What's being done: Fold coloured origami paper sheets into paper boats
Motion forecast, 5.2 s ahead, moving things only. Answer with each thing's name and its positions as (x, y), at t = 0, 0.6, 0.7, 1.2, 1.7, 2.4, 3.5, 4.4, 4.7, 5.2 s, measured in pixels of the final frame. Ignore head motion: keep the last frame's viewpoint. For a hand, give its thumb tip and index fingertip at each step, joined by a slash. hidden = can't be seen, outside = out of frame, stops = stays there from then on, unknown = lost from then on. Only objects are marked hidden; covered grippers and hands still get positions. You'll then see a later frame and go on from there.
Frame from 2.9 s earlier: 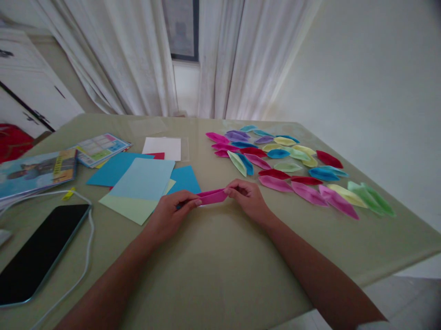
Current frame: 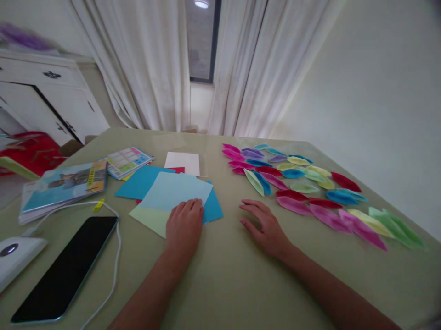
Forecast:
light blue origami sheet: (183, 193) (218, 201) (228, 208) (236, 221) (235, 223) (234, 223) (234, 221) (236, 221) (237, 221) (247, 228)
left hand: (200, 208)/(203, 203) (215, 218)/(220, 213) (223, 225)/(227, 219) (222, 223)/(223, 220) (221, 225)/(217, 205) (220, 226)/(218, 209) (217, 221)/(216, 202) (219, 220)/(216, 208) (219, 222)/(222, 207) (234, 232)/(231, 214)
right hand: (242, 218)/(239, 206) (242, 228)/(242, 202) (244, 228)/(239, 215) (248, 221)/(248, 224) (249, 219)/(255, 226) (247, 222)/(252, 226) (247, 220)/(252, 224) (247, 219)/(253, 224) (247, 220)/(253, 224) (258, 213)/(253, 206)

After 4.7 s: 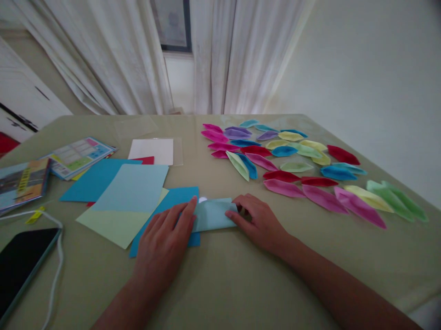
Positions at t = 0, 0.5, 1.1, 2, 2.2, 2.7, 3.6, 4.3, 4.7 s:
light blue origami sheet: (214, 214) (221, 224) (222, 259) (221, 273) (221, 273) (221, 273) (219, 278) (228, 288) (217, 269)
left hand: (191, 218)/(196, 200) (204, 231)/(206, 208) (230, 253)/(226, 254) (212, 235)/(218, 235) (212, 234)/(218, 233) (211, 235)/(217, 235) (207, 230)/(212, 231) (211, 233)/(213, 236) (203, 225)/(205, 229)
right hand: (226, 211)/(234, 214) (235, 205)/(232, 195) (228, 237)/(230, 221) (223, 248)/(223, 223) (223, 250)/(223, 224) (224, 246)/(222, 226) (227, 228)/(240, 245) (236, 222)/(249, 246) (227, 235)/(229, 250)

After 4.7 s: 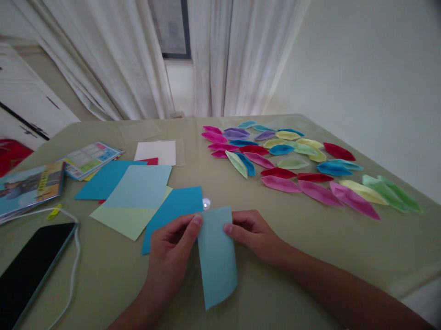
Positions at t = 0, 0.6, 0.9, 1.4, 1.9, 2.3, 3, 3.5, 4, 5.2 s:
light blue origami sheet: (217, 255) (224, 288) (193, 229) (197, 222) (200, 218) (210, 206) (218, 196) (215, 203) (217, 207) (206, 198)
left hand: (204, 216)/(207, 221) (220, 235)/(220, 239) (181, 196)/(179, 196) (181, 198)/(177, 199) (174, 194)/(178, 188) (203, 220)/(188, 183) (199, 216)/(190, 186) (204, 218)/(199, 195) (203, 220)/(198, 193) (198, 212)/(194, 210)
right hand: (225, 224)/(229, 239) (217, 255)/(240, 264) (223, 234)/(226, 252) (229, 216)/(232, 233) (229, 209)/(230, 219) (235, 197)/(233, 196) (243, 188)/(240, 182) (238, 192)/(235, 188) (235, 196)/(231, 188) (237, 197)/(232, 191)

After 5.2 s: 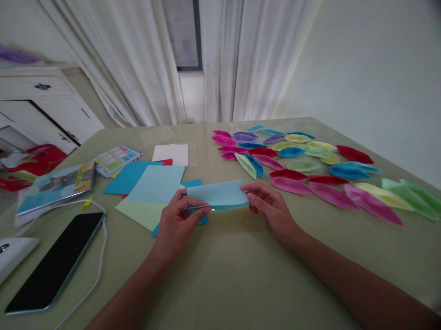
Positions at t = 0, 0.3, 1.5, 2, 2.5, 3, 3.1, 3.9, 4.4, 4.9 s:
light blue origami sheet: (217, 195) (217, 196) (226, 218) (228, 215) (228, 211) (220, 213) (219, 216) (220, 215) stops
left hand: (210, 208)/(205, 207) (202, 212)/(206, 211) (209, 210)/(205, 195) (206, 205)/(209, 198) (223, 241)/(230, 224) (217, 232)/(219, 231) (215, 233)/(217, 233) (210, 230)/(214, 227) (206, 235)/(215, 227) (212, 246)/(221, 229)
right hand: (247, 194)/(242, 190) (247, 195)/(242, 192) (243, 197)/(245, 199) (244, 193)/(244, 192) (246, 194)/(242, 186) (231, 242)/(224, 214) (230, 242)/(224, 220) (233, 222)/(234, 224) (235, 218)/(239, 221) (234, 218)/(239, 221)

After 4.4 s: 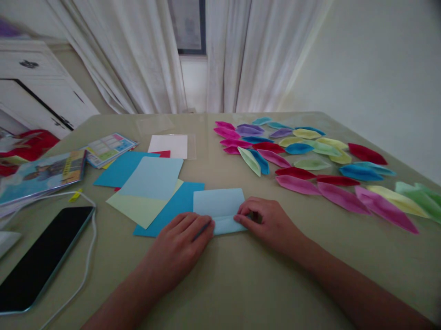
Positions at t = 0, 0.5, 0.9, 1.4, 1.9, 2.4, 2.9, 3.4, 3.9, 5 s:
left hand: (204, 235)/(214, 227) (210, 247)/(221, 229) (223, 254)/(221, 228) (223, 255)/(221, 227) (224, 256)/(221, 227) (224, 253)/(220, 226) (225, 252)/(221, 226) (230, 258)/(227, 228) (224, 259)/(227, 227) (224, 258)/(228, 224)
right hand: (236, 217)/(240, 221) (235, 217)/(240, 221) (239, 216)/(240, 219) (238, 215)/(240, 219) (239, 216)/(239, 219) (239, 216)/(240, 219) (239, 216)/(240, 218) (242, 217)/(243, 218) (241, 215)/(250, 218) (242, 213)/(249, 216)

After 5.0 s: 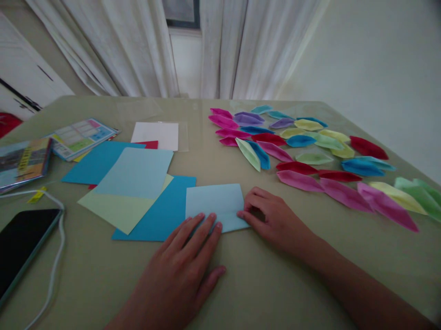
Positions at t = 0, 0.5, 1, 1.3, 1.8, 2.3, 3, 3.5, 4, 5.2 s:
light blue origami sheet: (216, 209) (215, 207) (216, 205) (216, 209) (215, 217) (222, 220) (219, 220) (219, 220) (218, 221) (221, 219)
left hand: (219, 263)/(224, 226) (223, 266)/(223, 226) (220, 268)/(222, 227) (197, 274)/(204, 238) (208, 226)/(218, 211) (212, 245)/(219, 231) (198, 236)/(216, 224) (204, 258)/(223, 237) (207, 270)/(221, 239) (201, 259)/(219, 237)
right hand: (239, 212)/(247, 216) (245, 216)/(236, 215) (222, 258)/(221, 223) (242, 251)/(240, 222) (228, 202)/(224, 194) (228, 229)/(215, 217) (227, 221)/(231, 221) (228, 223)/(234, 225) (227, 220)/(234, 223) (235, 215)/(235, 217)

